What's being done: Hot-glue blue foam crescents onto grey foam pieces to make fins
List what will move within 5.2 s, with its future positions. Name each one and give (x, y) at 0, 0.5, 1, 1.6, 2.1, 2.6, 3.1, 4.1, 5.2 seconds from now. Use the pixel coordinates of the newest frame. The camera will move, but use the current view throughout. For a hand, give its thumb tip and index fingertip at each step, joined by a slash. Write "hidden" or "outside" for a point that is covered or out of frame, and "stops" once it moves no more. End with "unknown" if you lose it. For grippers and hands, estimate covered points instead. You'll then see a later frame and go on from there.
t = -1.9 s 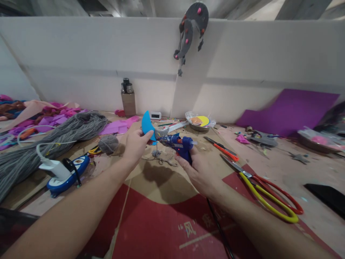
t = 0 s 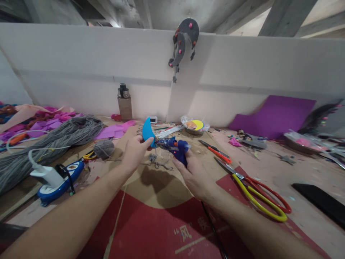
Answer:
blue and grey foam crescent: (149, 135) (150, 136) (151, 136) (152, 136) (151, 136) (141, 124) (137, 119) (160, 142) (163, 145)
blue hot glue gun: (177, 147) (178, 147) (179, 145) (181, 145) (191, 149) (199, 152) (211, 157) stops
loose grey yarn strand with coil: (157, 164) (157, 164) (158, 164) (157, 164) (157, 160) (157, 164) (153, 148) (175, 172) (179, 168)
left hand: (153, 137)/(152, 142) (156, 138)/(154, 143) (156, 139)/(154, 145) (156, 140)/(155, 144) (156, 137)/(154, 142) (148, 127)/(144, 131) (142, 121)/(140, 125) (165, 148)/(160, 151) (169, 147)/(166, 150)

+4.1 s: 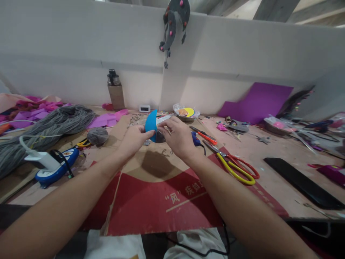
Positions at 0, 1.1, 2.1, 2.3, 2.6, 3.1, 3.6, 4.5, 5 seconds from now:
blue and grey foam crescent: (151, 127) (154, 129) (152, 128) (154, 129) (153, 129) (155, 129) (157, 128) (152, 137) (154, 132)
left hand: (156, 132)/(152, 135) (159, 130)/(157, 134) (161, 134)/(158, 131) (161, 136)/(161, 131) (158, 134)/(159, 131) (156, 129)/(157, 128) (144, 115)/(151, 131) (155, 125)/(152, 127) (157, 129)/(156, 126)
right hand: (160, 127)/(159, 129) (161, 124)/(161, 128) (160, 126)/(160, 129) (160, 128)/(163, 131) (162, 127)/(163, 130) (159, 126)/(155, 127) (161, 126)/(164, 129) (154, 135)/(157, 138) (156, 128)/(159, 133)

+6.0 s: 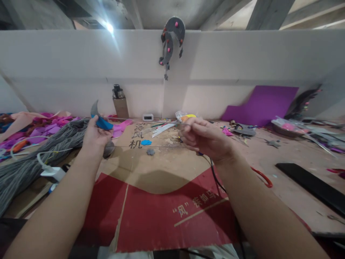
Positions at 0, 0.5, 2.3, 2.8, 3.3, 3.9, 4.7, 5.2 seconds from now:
blue and grey foam crescent: (99, 120) hidden (81, 111) (80, 111) (83, 112) (103, 114) (107, 90) (100, 107)
grey yarn ball: (108, 149) (108, 149) (108, 149) (105, 143) hidden hidden hidden (110, 137)
loose grey yarn strand with coil: (162, 124) (150, 154) (106, 153) (116, 152) (111, 144) (115, 152) (118, 153) (127, 153)
right hand: (192, 125)/(188, 131) (187, 139)/(176, 133) unknown

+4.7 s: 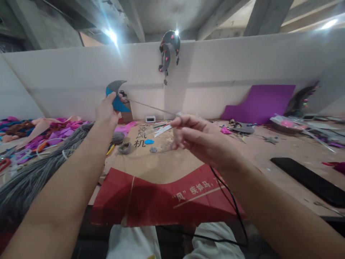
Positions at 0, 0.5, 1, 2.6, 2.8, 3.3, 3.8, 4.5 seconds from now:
blue and grey foam crescent: (115, 97) (109, 111) (114, 109) (138, 122) (150, 128) (147, 130) (145, 129) (148, 130)
blue hot glue gun: (191, 141) (191, 141) (191, 141) (191, 141) (191, 141) (191, 141) (191, 139) (188, 119)
loose grey yarn strand with coil: (126, 148) (133, 148) (140, 156) stops
left hand: (115, 93)/(116, 93) (109, 106)/(109, 110) (116, 104)/(116, 105) (141, 119)/(141, 121) (155, 124)/(154, 126) (151, 126)/(150, 128) (147, 125)/(147, 126) (156, 131)/(151, 129)
right hand: (181, 130)/(173, 125) (247, 138)/(220, 139) (174, 172)/(174, 161) (167, 149)/(165, 139) (157, 139)/(159, 129) (157, 156)/(157, 161) (192, 140)/(196, 142) (184, 129)/(185, 122)

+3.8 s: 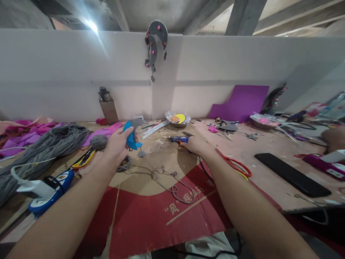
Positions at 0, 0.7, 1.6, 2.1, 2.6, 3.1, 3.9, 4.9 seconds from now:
blue and grey foam crescent: (130, 133) (134, 134) (136, 137) (137, 136) (138, 136) (139, 136) (139, 136) hidden
blue hot glue gun: (182, 140) (178, 120) (163, 130) (161, 137) (160, 139) (161, 138) (162, 137) (166, 133)
left hand: (133, 128)/(133, 130) (143, 134)/(137, 133) (141, 142)/(139, 138) (141, 143)/(142, 139) (140, 143)/(142, 137) (140, 143)/(143, 137) (141, 144)/(142, 140) unknown
right hand: (182, 142)/(186, 144) (175, 131)/(175, 123) (163, 140)/(161, 133) (163, 146)/(161, 140) (163, 147)/(162, 140) (163, 147)/(161, 139) (164, 144)/(162, 138) (166, 141)/(165, 133)

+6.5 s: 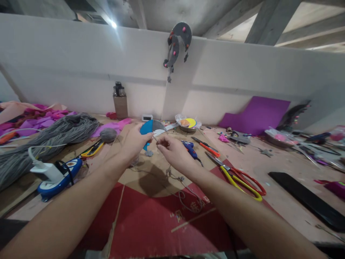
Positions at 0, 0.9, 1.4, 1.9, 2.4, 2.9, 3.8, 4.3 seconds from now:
blue and grey foam crescent: (149, 129) (162, 140) (165, 141) (167, 141) (168, 141) (166, 142) (162, 143) (166, 143)
loose grey yarn strand with coil: (134, 162) (127, 155) (128, 156) (129, 155) (129, 154) (185, 166) (182, 166) (181, 170)
left hand: (154, 134)/(152, 129) (162, 145)/(164, 143) (164, 146)/(166, 145) (166, 146)/(167, 148) (169, 148)/(164, 146) (165, 147)/(167, 145) (165, 144)/(166, 139) (168, 148)/(163, 149)
right hand: (158, 145)/(157, 145) (171, 134)/(168, 134) (173, 133)/(173, 135) (176, 132)/(175, 134) (175, 132)/(176, 135) (172, 136)/(175, 140) (168, 142)/(173, 146) (167, 144)/(167, 144)

